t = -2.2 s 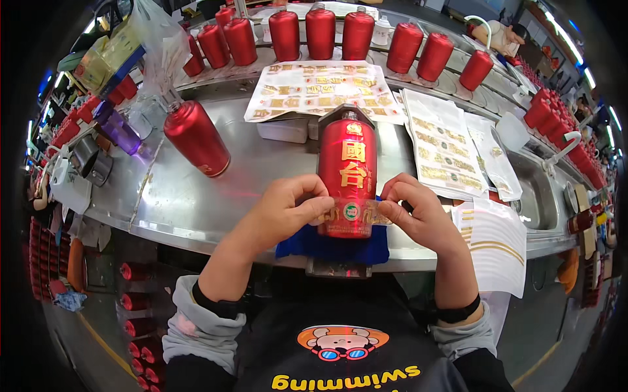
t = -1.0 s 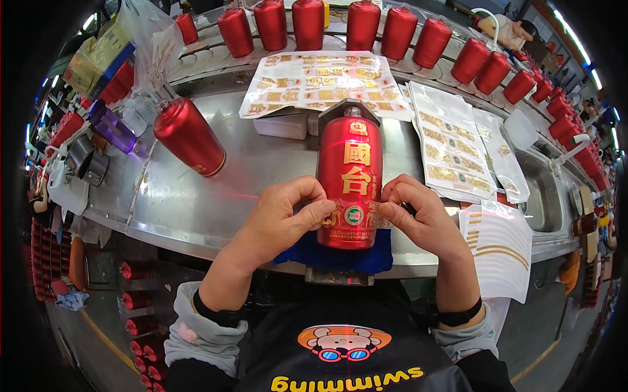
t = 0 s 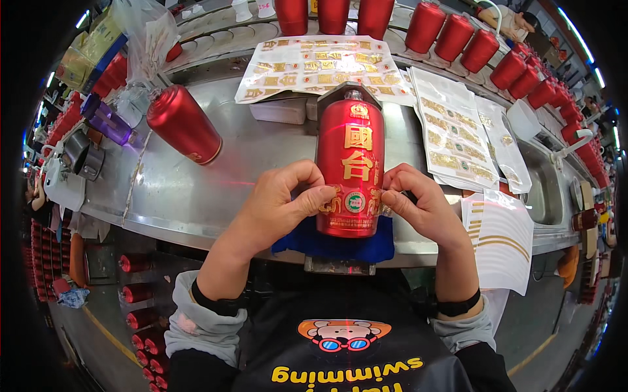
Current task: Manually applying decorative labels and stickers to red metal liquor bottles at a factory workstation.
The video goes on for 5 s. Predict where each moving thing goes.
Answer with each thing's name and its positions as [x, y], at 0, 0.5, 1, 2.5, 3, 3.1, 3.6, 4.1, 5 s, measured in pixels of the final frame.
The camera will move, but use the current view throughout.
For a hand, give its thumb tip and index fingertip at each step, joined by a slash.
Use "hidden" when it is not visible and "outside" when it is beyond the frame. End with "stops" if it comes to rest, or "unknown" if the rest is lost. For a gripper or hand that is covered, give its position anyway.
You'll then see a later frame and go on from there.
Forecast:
gold dragon decal with green seal: [354, 202] [355, 203] [355, 200] [356, 202] [339, 201] [341, 201] [345, 201] [335, 196] [349, 201]
left hand: [333, 193]/[320, 197] [325, 196]/[315, 199] [326, 236]/[307, 169] [350, 230]/[332, 168] [348, 235]/[314, 169] [348, 234]/[312, 169] [353, 241]/[311, 166] [358, 246]/[364, 208] [353, 199]/[336, 152]
right hand: [383, 198]/[387, 195] [386, 197]/[393, 195] [369, 240]/[380, 186] [368, 236]/[370, 200] [365, 239]/[368, 202] [365, 239]/[369, 201] [397, 221]/[412, 181] [408, 210]/[409, 199] [391, 206]/[389, 195]

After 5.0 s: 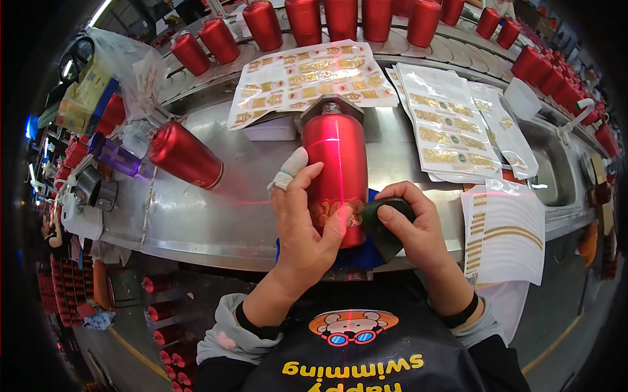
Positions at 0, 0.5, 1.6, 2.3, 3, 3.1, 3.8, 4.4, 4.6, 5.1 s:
dark green squeegee card: [386, 226] [386, 227] [397, 199] [356, 224] [375, 221] [376, 221] [391, 219] [374, 230] [383, 229] [384, 232]
left hand: [342, 210]/[318, 167] [338, 209]/[308, 166] [354, 245]/[346, 203] [346, 240]/[288, 177] [346, 239]/[294, 174] [347, 238]/[300, 173] [365, 258]/[340, 197] [338, 247]/[295, 190] [329, 232]/[294, 185] [331, 223]/[301, 183]
right hand: [380, 212]/[379, 201] [378, 211]/[378, 197] [395, 199]/[399, 188] [370, 222]/[358, 207] [358, 258]/[347, 246] [354, 274]/[340, 264] [387, 205]/[393, 199] [377, 218]/[382, 210] [384, 217]/[388, 212] [384, 218]/[387, 213]

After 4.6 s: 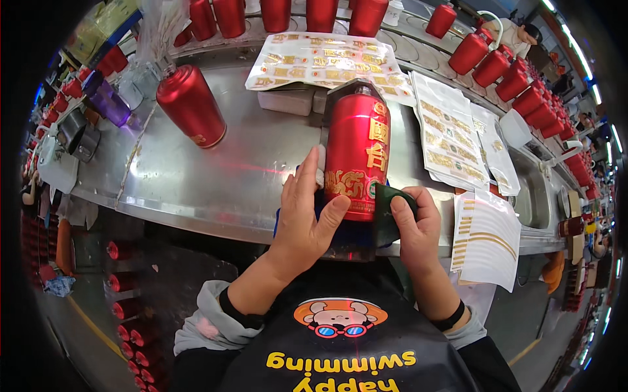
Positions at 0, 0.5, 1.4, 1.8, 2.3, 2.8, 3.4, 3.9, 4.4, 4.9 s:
dark green squeegee card: [391, 213] [392, 215] [389, 202] [422, 167] hidden hidden hidden hidden hidden hidden
thin gold strip decal: [494, 235] [494, 235] [494, 235] [494, 235] [483, 240] [488, 242] [535, 211] [481, 216] [361, 221] [357, 216]
left hand: [346, 206]/[311, 156] [345, 198]/[314, 156] [341, 222]/[346, 164] [357, 204]/[358, 130] [351, 159]/[341, 97] [341, 229]/[308, 154] [324, 212]/[309, 156] [332, 212]/[316, 166] [349, 220]/[339, 210] [335, 209]/[322, 195]
right hand: [394, 201]/[396, 197] [396, 201]/[395, 198] [386, 191]/[389, 189] [430, 164]/[431, 153] [488, 253]/[487, 242] [483, 247]/[489, 239] [538, 223]/[539, 225] [458, 199]/[462, 198] [377, 229]/[383, 224] [376, 220]/[385, 219]

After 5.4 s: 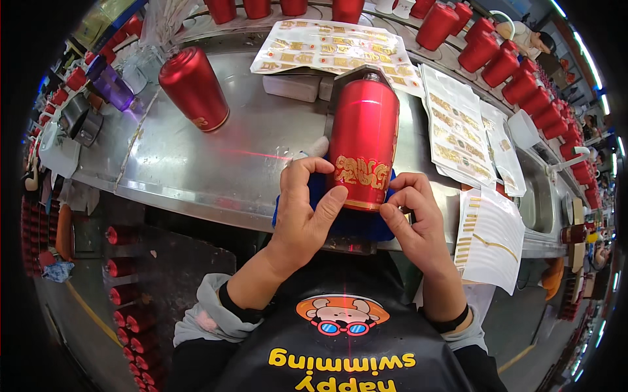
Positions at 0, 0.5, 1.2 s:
thin gold strip decal: [362, 205] [368, 206] [387, 209]
left hand: [347, 194]/[325, 169] [337, 220]/[334, 218] [348, 231]/[358, 234]
right hand: [382, 211]/[390, 210] [381, 211]/[388, 211] [394, 219]/[402, 219]

